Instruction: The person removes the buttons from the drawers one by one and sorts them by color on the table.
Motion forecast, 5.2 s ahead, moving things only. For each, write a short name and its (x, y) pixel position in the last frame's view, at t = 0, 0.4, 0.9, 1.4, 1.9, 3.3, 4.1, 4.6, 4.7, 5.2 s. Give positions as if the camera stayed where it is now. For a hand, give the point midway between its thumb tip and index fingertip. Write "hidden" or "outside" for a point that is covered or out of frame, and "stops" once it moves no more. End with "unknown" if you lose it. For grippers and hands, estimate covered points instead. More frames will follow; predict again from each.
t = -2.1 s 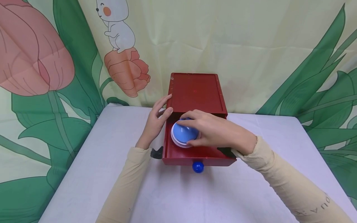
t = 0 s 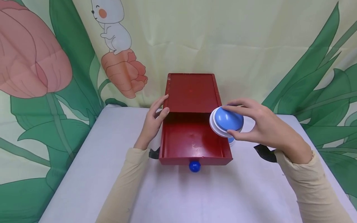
blue button with white base: (226, 121) (234, 119) (246, 123) (251, 125) (251, 129) (247, 134) (247, 137) stops
right hand: (229, 124) (239, 123) (246, 124) (251, 125) (251, 128) (247, 134) (247, 136) (246, 135) (246, 134) (246, 130)

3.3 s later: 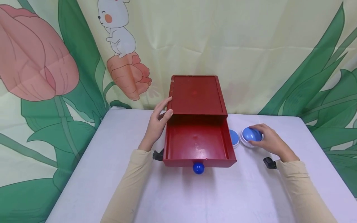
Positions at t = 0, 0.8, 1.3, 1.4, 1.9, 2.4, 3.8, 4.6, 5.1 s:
right hand: (251, 136) (251, 137) (250, 137) (250, 136) (250, 132) (246, 130) (238, 141) (227, 157) (220, 167)

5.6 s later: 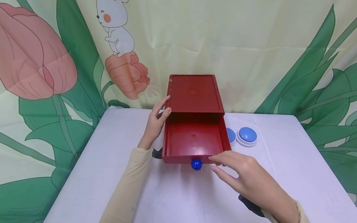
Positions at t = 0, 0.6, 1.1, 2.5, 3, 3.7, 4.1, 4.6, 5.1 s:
red drawer with blue knob: (197, 144) (197, 144) (197, 143) (195, 141) (195, 138) (196, 135) (196, 132) (195, 130) (195, 128)
right hand: (212, 166) (204, 169) (196, 171) (195, 168) (195, 163) (194, 155) (193, 150) (192, 145) (192, 140)

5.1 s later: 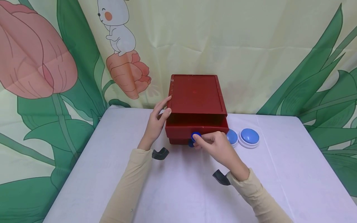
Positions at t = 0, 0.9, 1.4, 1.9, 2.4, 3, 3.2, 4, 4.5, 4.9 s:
red drawer with blue knob: (197, 129) (197, 125) (197, 122) stops
right hand: (194, 141) (194, 134) (194, 130) (194, 128) (197, 130) (198, 136) (197, 138) (194, 139) (194, 143) (195, 149)

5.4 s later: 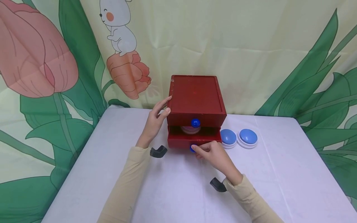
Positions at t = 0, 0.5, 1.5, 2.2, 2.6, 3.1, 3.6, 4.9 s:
red drawer with blue knob: (194, 140) (195, 142) (195, 149) (196, 151) (197, 153) (197, 154) stops
right hand: (194, 153) (195, 158) (195, 168) (194, 171) (195, 174) (195, 179) (195, 178) (204, 158)

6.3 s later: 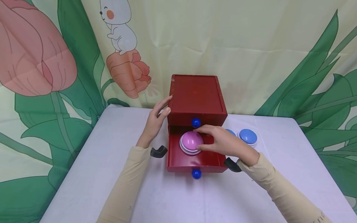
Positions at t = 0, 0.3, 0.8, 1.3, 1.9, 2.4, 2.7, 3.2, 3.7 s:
pink button with white base: (191, 142) (192, 142) (191, 143) (191, 142) (194, 144) (198, 143) (202, 144) (209, 142) (218, 140)
right hand: (198, 141) (196, 141) (193, 144) (192, 143) (195, 145) (199, 145) (204, 146) (211, 143) (223, 142)

